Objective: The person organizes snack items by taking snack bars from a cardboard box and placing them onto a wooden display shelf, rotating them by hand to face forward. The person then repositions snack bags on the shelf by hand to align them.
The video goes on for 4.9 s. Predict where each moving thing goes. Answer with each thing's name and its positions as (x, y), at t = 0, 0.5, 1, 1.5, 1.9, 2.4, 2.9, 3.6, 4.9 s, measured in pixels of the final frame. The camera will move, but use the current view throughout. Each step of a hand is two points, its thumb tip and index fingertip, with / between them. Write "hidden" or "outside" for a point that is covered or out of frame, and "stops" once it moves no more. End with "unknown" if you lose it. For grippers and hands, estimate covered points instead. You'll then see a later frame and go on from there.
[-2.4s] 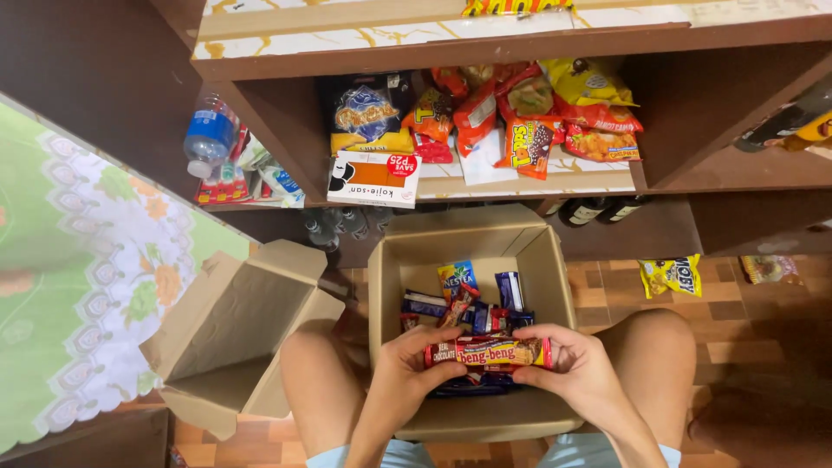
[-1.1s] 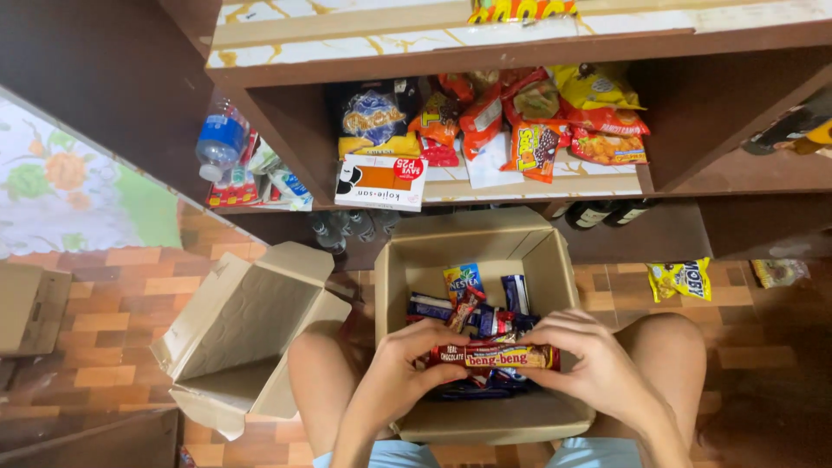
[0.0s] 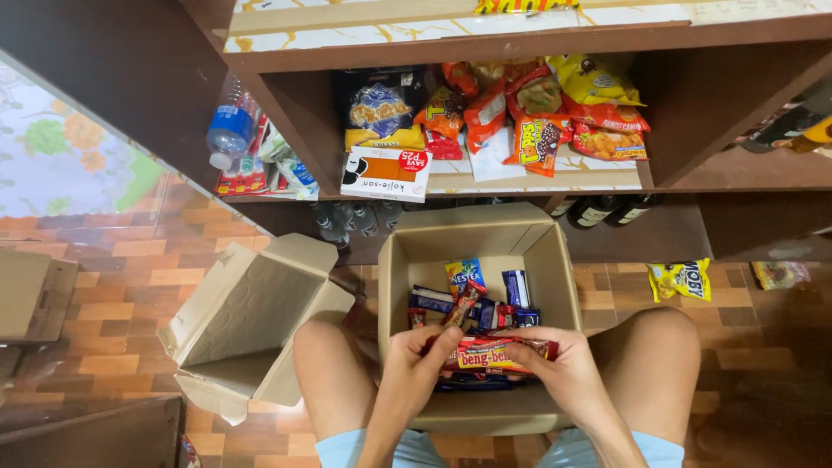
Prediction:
red Beng-Beng chocolate bar: (491, 355) (494, 349) (492, 382) (488, 355) (475, 318) (463, 243) outside outside outside
left hand: (458, 332)/(464, 345) (475, 360)/(459, 323) (460, 406)/(465, 377) (441, 386)/(445, 347) (418, 374)/(402, 361) (361, 371)/(340, 360) unknown
right hand: (512, 347)/(501, 337) (509, 361)/(502, 335) (514, 401)/(501, 367) (533, 377)/(518, 328) (538, 349)/(536, 343) (565, 332)/(555, 319) unknown

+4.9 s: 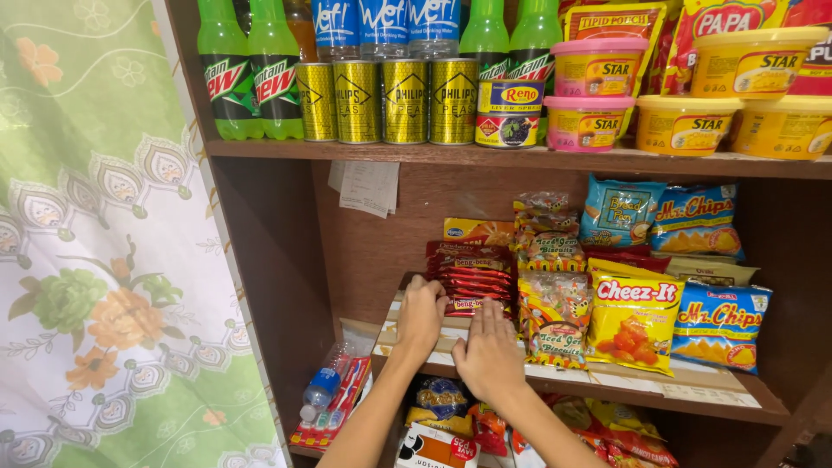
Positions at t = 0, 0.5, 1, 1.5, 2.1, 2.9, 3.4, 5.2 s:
left hand: (446, 299)/(443, 295) (460, 279)/(467, 269) (459, 308)/(464, 303) (466, 313)/(470, 300) (541, 354)/(531, 321) outside outside outside
right hand: (461, 340)/(486, 310) (461, 342)/(473, 318) (461, 345)/(474, 331) (504, 372)/(503, 351) (563, 367)/(567, 346) outside outside outside

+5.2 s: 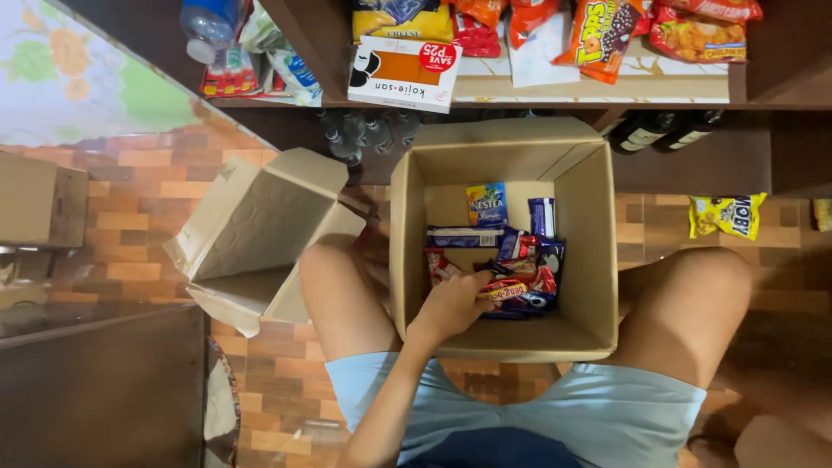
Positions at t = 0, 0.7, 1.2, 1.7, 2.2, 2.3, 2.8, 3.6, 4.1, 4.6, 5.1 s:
red Beng-Beng chocolate bar: (501, 291) (514, 313) (501, 315) (502, 295) (555, 201) (562, 234) (522, 225) (520, 229) (516, 235) (516, 242) (516, 245)
left hand: (494, 303)/(485, 287) (507, 303)/(505, 287) (487, 274)/(487, 286) (492, 269)/(493, 278) (512, 226)/(504, 188) (532, 255)/(515, 200) (477, 204)/(479, 206) (494, 245)/(493, 212) (495, 252)/(495, 229) (507, 262)/(510, 227) (499, 261)/(501, 232)
right hand: (704, 397)/(709, 340) (524, 327)/(522, 311) (496, 342)/(496, 315) (511, 310)/(510, 277) (535, 222)/(536, 210) (552, 208)/(543, 201) (547, 219)/(543, 227) (539, 245)/(539, 217) (537, 246)/(534, 225) (521, 257)/(520, 236) (534, 261)/(538, 243)

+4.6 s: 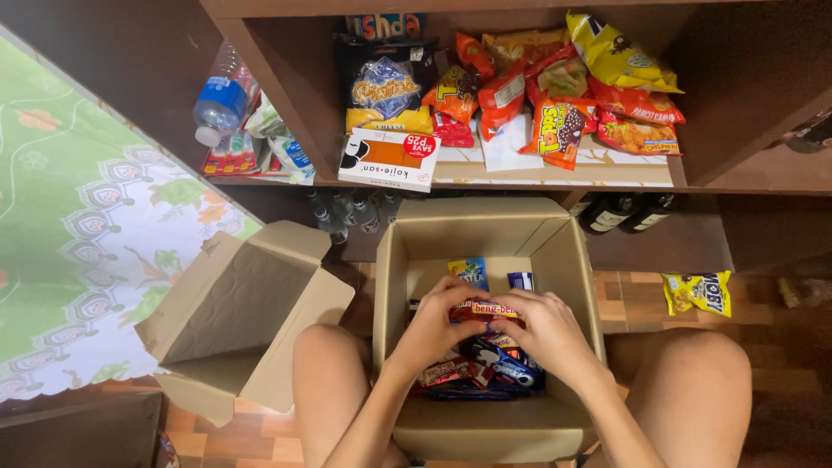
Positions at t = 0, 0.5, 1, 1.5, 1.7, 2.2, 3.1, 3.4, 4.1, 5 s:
left hand: (485, 328)/(484, 295) (477, 328)/(477, 300) (480, 328)/(480, 297) (480, 324)/(482, 304) (478, 314)/(479, 298) (477, 320)/(478, 295) (461, 293)/(462, 303) (470, 304)/(469, 299) (478, 303)/(480, 301) (460, 288)/(461, 289)
right hand: (497, 323)/(495, 304) (510, 328)/(512, 311) (501, 331)/(499, 306) (506, 322)/(498, 307) (504, 324)/(493, 302) (506, 328)/(495, 299) (514, 300)/(505, 301) (509, 299)/(500, 295) (502, 304)/(495, 300) (519, 292)/(515, 292)

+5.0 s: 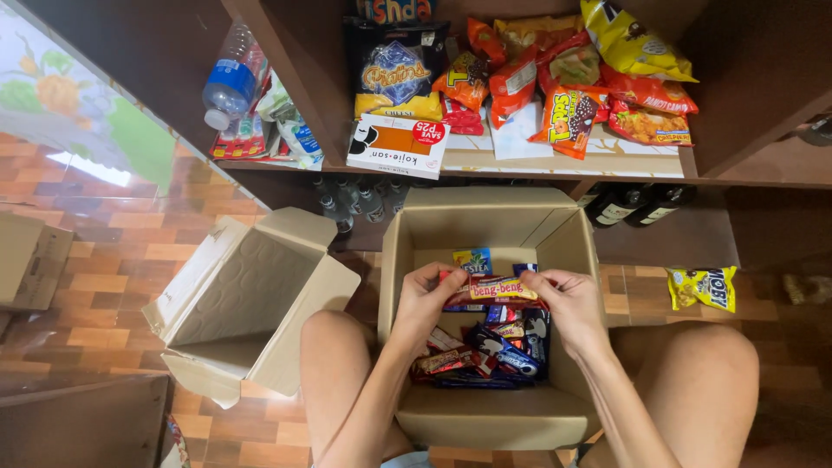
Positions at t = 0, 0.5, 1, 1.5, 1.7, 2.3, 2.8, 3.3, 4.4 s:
red Beng-Beng chocolate bar: (495, 289) (500, 290) (502, 292) (493, 267) (491, 271) (495, 279) (573, 62) hidden outside
left hand: (466, 275)/(467, 276) (471, 294)/(465, 264) (477, 297)/(470, 263) (450, 260)/(452, 255) (452, 268)/(437, 249) (423, 324)/(440, 310) unknown
right hand: (526, 280)/(521, 281) (514, 307)/(516, 271) (514, 308)/(519, 281) (542, 270)/(529, 267) (533, 273)/(526, 267) (559, 293)/(549, 279) unknown

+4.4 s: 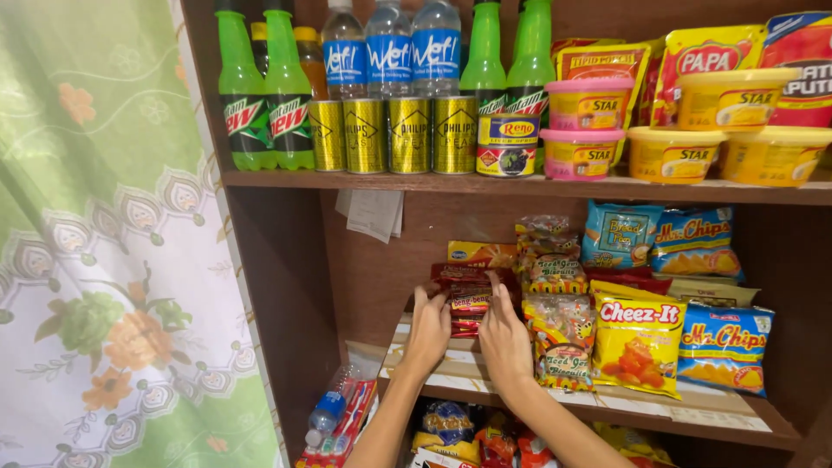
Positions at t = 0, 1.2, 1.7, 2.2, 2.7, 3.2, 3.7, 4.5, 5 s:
red Beng-Beng chocolate bar: (468, 300) (482, 308) (483, 322) (483, 322) hidden hidden hidden hidden hidden
left hand: (445, 304)/(449, 291) (457, 305)/(455, 297) outside/(520, 467) outside outside outside outside outside outside
right hand: (492, 327)/(502, 295) (447, 429)/(451, 425) unknown

